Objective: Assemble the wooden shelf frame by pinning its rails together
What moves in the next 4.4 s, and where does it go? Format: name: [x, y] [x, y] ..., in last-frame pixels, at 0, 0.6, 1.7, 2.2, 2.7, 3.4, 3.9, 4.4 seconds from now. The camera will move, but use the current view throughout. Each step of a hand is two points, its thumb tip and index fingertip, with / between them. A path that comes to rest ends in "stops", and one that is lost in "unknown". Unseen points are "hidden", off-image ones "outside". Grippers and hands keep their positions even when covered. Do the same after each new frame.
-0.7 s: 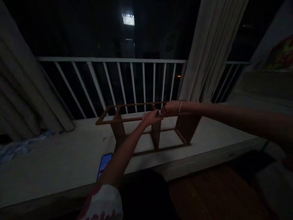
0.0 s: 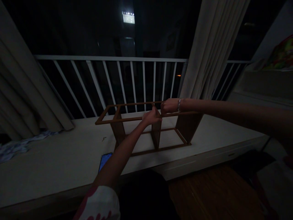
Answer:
left hand: [162, 120]/[156, 111] [162, 120]/[157, 118] [166, 118]/[157, 116] stops
right hand: [165, 113]/[164, 114] [161, 113]/[160, 114] [162, 112]/[161, 113] [161, 112]/[161, 113] [161, 111]/[158, 111] [162, 112]/[159, 113] [163, 112]/[161, 112] [165, 112]/[163, 112]

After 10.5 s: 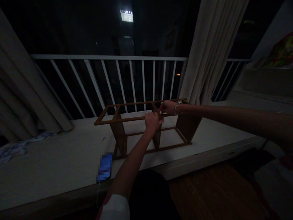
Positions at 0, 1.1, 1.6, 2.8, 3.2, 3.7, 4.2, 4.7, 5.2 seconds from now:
left hand: [163, 118]/[156, 116] [163, 119]/[156, 117] [163, 118]/[156, 117] [163, 118]/[157, 116] [165, 118]/[156, 117] [164, 121]/[157, 115] [150, 118]/[142, 118] [150, 117]/[141, 120] [151, 117]/[141, 120]
right hand: [163, 112]/[160, 112] [163, 113]/[162, 112] [163, 114]/[162, 114] [161, 114]/[161, 114] [160, 113]/[157, 109] [162, 113]/[160, 112] [162, 112]/[161, 112] [165, 112]/[162, 111] [170, 115]/[163, 113]

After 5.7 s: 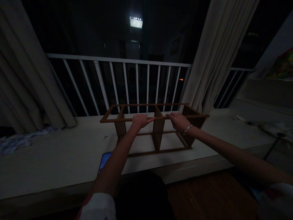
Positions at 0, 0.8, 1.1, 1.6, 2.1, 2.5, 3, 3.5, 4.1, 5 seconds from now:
small metal hex key: [165, 116] [162, 115] [159, 116] [161, 113] [166, 114] [169, 116] [169, 117] [168, 117] [166, 117] [163, 116]
right hand: [173, 121]/[166, 116] [164, 120]/[162, 119] [159, 118]/[159, 118] [161, 113]/[160, 112] [168, 113]/[169, 114] [173, 118]/[172, 118] [172, 121]/[171, 119] [171, 122]/[170, 120] [169, 120]/[168, 119] [160, 119]/[163, 118]

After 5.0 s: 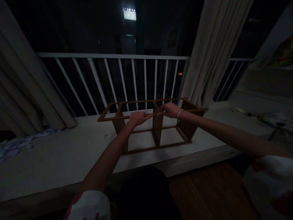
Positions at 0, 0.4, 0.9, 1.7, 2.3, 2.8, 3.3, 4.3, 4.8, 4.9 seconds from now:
right hand: [158, 115]/[161, 113] [157, 113]/[161, 112] [156, 112]/[161, 111] [162, 113]/[160, 113] stops

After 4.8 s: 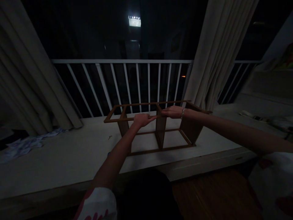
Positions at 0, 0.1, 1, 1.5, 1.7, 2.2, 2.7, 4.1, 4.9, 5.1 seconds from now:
wooden shelf frame: [160, 130] [160, 129] [161, 129] [161, 130] [161, 129] [160, 129] [160, 129] [155, 123] [148, 120] [147, 120]
small metal hex key: [163, 113] [163, 113] [163, 114] [162, 112] [164, 111] [164, 111] [172, 110] [167, 110] [154, 109] [152, 110]
left hand: [156, 117]/[148, 120] [156, 118]/[148, 119] [155, 117]/[148, 119] [156, 118]/[148, 119] [156, 118]/[148, 119] [156, 118]/[148, 119] [157, 118]/[147, 120] [144, 104]/[141, 113] [132, 103]/[131, 105] [130, 102]/[129, 103]
right hand: [167, 115]/[163, 116] [167, 115]/[163, 116] [168, 115]/[162, 116] [166, 116]/[162, 115] [166, 115]/[167, 114] [168, 113]/[166, 113] [173, 112]/[174, 111] [166, 111]/[168, 115] [152, 110]/[154, 114] [151, 110]/[153, 113]

